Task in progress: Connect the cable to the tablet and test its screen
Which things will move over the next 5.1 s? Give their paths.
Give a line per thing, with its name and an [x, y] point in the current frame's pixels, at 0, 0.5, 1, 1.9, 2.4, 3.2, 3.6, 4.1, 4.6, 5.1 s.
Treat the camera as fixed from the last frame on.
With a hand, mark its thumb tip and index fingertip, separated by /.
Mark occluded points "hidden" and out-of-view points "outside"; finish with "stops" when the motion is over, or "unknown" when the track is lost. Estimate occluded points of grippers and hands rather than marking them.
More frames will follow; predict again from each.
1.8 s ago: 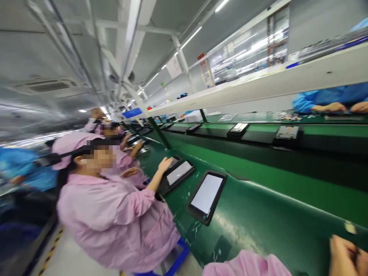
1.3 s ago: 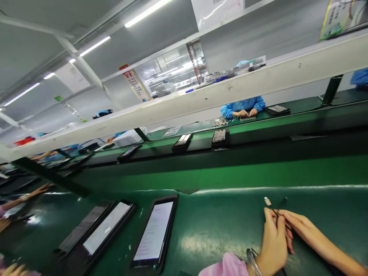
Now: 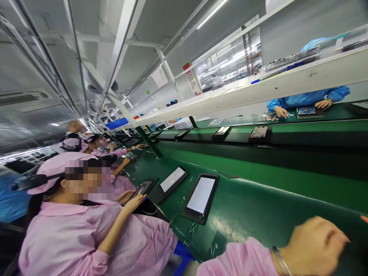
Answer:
black tablet with lit screen: [201, 195] [212, 206] [225, 217] [287, 254] [285, 252] [290, 253] [294, 254] [298, 256] stops
black foam tray: [201, 199] [215, 208] [230, 219] [293, 253] [298, 256] stops
black cable with metal plugs: hidden hidden [366, 260] outside outside outside outside outside outside outside

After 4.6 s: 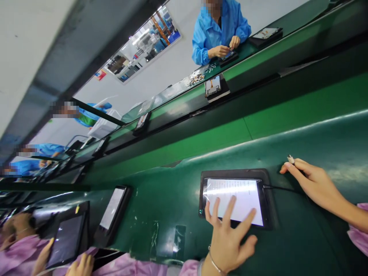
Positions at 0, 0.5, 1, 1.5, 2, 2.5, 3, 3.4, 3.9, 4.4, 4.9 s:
black cable with metal plugs: [290, 175] [291, 175] [291, 174] [289, 177] [276, 200] [277, 211] [278, 198] [278, 187] [281, 192] stops
left hand: [251, 235]/[254, 213] [225, 218]/[231, 207] [217, 196]/[222, 186] [201, 174]/[205, 168] [201, 173]/[206, 170] [202, 173]/[207, 171] [232, 193]/[230, 182] [248, 226]/[252, 215] [248, 238]/[249, 219] [244, 238]/[248, 220] [243, 228]/[247, 208]
right hand: [284, 165]/[283, 174] [286, 166]/[282, 175] [286, 168]/[284, 174] [285, 171]/[278, 174] [271, 201]/[255, 192] [273, 210]/[256, 204] unknown

